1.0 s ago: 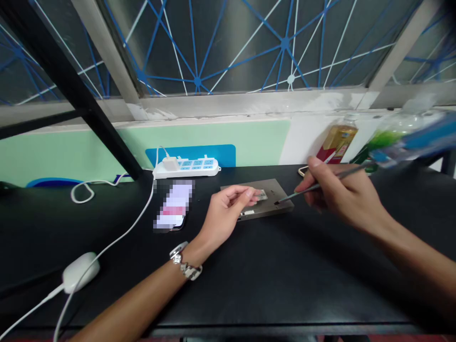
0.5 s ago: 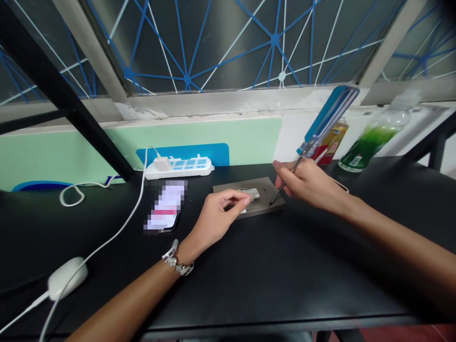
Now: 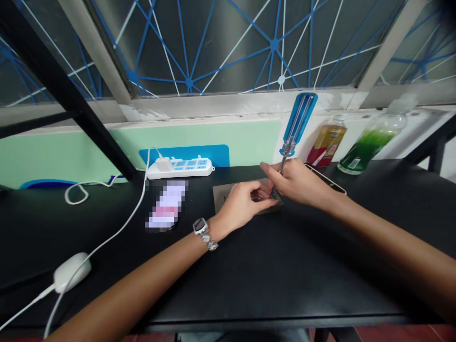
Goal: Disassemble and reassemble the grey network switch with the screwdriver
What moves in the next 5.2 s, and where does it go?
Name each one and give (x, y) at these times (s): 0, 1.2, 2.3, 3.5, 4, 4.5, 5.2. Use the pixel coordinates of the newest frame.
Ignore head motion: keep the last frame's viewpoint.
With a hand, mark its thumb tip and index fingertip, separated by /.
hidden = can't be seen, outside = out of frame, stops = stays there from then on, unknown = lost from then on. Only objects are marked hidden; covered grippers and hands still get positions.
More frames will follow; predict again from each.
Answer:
blue-handled screwdriver: (290, 143) (279, 142) (283, 141) (284, 140) (296, 140) (340, 165) (319, 188)
left hand: (278, 202)/(272, 198) (275, 195)/(278, 192) (276, 194)/(275, 191) (276, 196)/(281, 196) (185, 200)/(189, 196) (206, 192)/(207, 194) (189, 201)/(188, 200)
right hand: (258, 167)/(272, 191) (271, 182)/(270, 183) (267, 180)/(276, 183) (273, 156)/(270, 150) (273, 157)/(276, 168) (310, 168)/(308, 178) (291, 188)/(288, 196)

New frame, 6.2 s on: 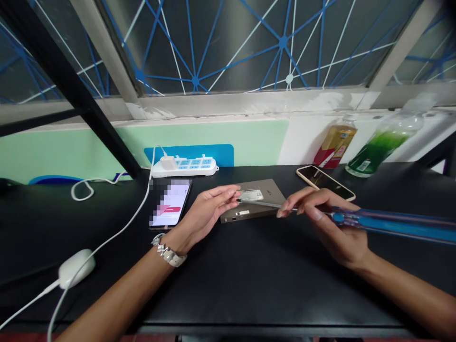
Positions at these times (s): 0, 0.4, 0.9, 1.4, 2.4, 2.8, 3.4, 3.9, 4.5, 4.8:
blue-handled screwdriver: (356, 219) (354, 222) (347, 227) (360, 194) (257, 152) (244, 147) (247, 152) (249, 151) (247, 150) (243, 150)
left hand: (235, 192)/(240, 189) (236, 192)/(242, 191) (236, 191)/(242, 188) (239, 192)/(248, 191) (247, 207)/(245, 207) (245, 204)/(243, 204) (246, 208)/(249, 203) (245, 205)/(245, 204) (246, 207)/(246, 201) (247, 209)/(249, 202)
right hand: (308, 210)/(303, 217) (304, 212)/(298, 216) (301, 215)/(296, 221) (315, 187)/(309, 194) (235, 185)/(240, 180) (234, 189)/(243, 184) (233, 192)/(241, 194) stops

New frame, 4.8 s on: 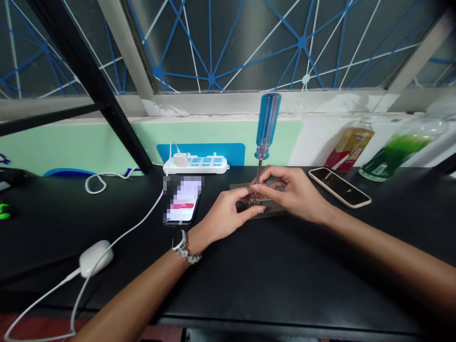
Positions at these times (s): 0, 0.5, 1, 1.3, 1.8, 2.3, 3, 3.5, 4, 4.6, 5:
blue-handled screwdriver: (263, 147) (269, 147) (292, 149) (315, 144) (355, 159) (386, 156) (368, 160) (269, 132) (244, 138) (244, 138) (235, 139)
grey network switch body: (264, 201) (264, 201) (264, 201) (264, 201) (264, 198) (251, 207) (247, 212) (256, 214) stops
left hand: (264, 206)/(265, 200) (259, 201)/(262, 202) (252, 207)/(258, 189) (256, 208)/(259, 191) (256, 207)/(258, 190) (266, 216)/(241, 192) (266, 218)/(254, 186) (249, 204)/(247, 184) (236, 189)/(238, 190) (239, 190)/(239, 191) (239, 190)/(236, 192)
right hand: (252, 190)/(257, 191) (250, 193)/(257, 188) (261, 179)/(266, 187) (280, 165)/(284, 175) (310, 172)/(308, 184) (329, 165)/(324, 177) (318, 169)/(310, 182) (247, 153)/(252, 164) (228, 159)/(235, 169) (230, 145)/(227, 142) (224, 142)/(230, 146)

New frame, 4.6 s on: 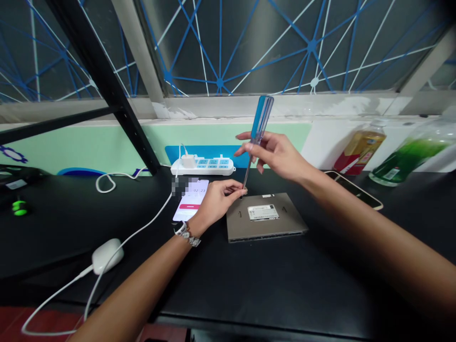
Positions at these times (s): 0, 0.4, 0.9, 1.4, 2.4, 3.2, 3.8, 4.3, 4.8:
blue-handled screwdriver: (255, 141) (247, 141) (247, 141) (245, 141) (243, 142) (237, 142) (243, 142) (238, 142) (242, 142)
right hand: (241, 147)/(237, 143) (236, 144)/(241, 148) (234, 161)/(238, 152) (238, 174)/(242, 176) (240, 177)/(240, 180) (239, 177)/(240, 178) (239, 177)/(239, 176) stops

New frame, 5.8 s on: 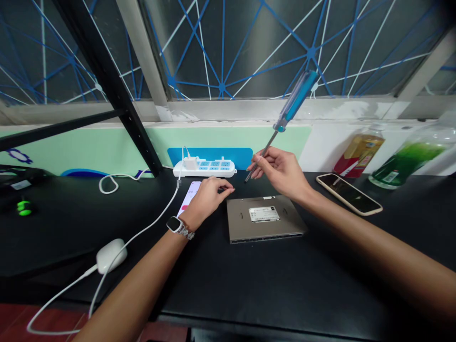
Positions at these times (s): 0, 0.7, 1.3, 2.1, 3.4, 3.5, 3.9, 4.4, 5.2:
blue-handled screwdriver: (283, 122) (332, 143) (314, 146) (305, 148) (364, 144) (372, 143) (367, 152) (360, 264) (352, 258)
grey network switch body: (264, 219) (273, 228) (274, 229) (274, 228) (274, 228) (274, 228) (274, 228) (275, 226) (281, 238)
left hand: (234, 190)/(236, 191) (284, 234)/(274, 205) (284, 206)/(285, 195) (290, 198)/(283, 199) (279, 196)/(277, 199) (262, 192)/(261, 195) (248, 189)/(244, 181) (272, 254)/(271, 193) (293, 249)/(275, 152)
right hand: (253, 157)/(252, 163) (299, 173)/(292, 181) (293, 179)/(280, 178) (287, 182)/(283, 180) (305, 170)/(303, 174) (308, 168)/(307, 171) (308, 175)/(299, 179) (342, 229)/(320, 220) (320, 227)/(298, 220)

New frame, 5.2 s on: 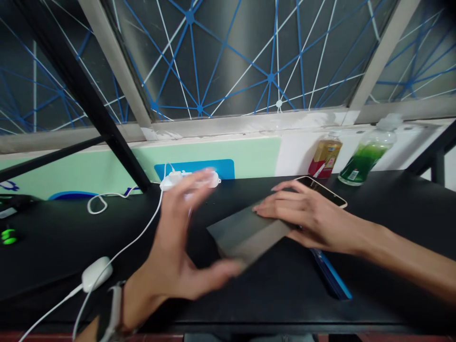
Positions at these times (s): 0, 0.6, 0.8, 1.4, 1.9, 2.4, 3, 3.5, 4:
blue-handled screwdriver: (321, 259) (321, 259) (321, 259) (321, 259) (321, 259) (321, 232) (252, 157) (250, 159) (245, 159)
grey network switch body: (248, 241) (236, 228) (235, 228) (241, 235) (244, 234) stops
grey metal switch cover: (249, 231) (254, 222) (256, 220) (238, 186) (238, 184) (238, 184) hidden hidden hidden
left hand: (239, 248)/(219, 173) (242, 214)/(242, 208) (238, 213)/(239, 208) (231, 214)/(229, 213) (226, 222)/(219, 201) (260, 221)/(273, 201) (249, 185)/(251, 186) (249, 188)/(251, 188) (249, 187)/(249, 189)
right hand: (276, 227)/(257, 223) (269, 217)/(262, 211) (273, 220)/(273, 209) (251, 191)/(245, 186) (270, 202)/(271, 190) (284, 220)/(280, 231) (243, 165)/(250, 174) (242, 168)/(252, 177) (236, 162)/(238, 165)

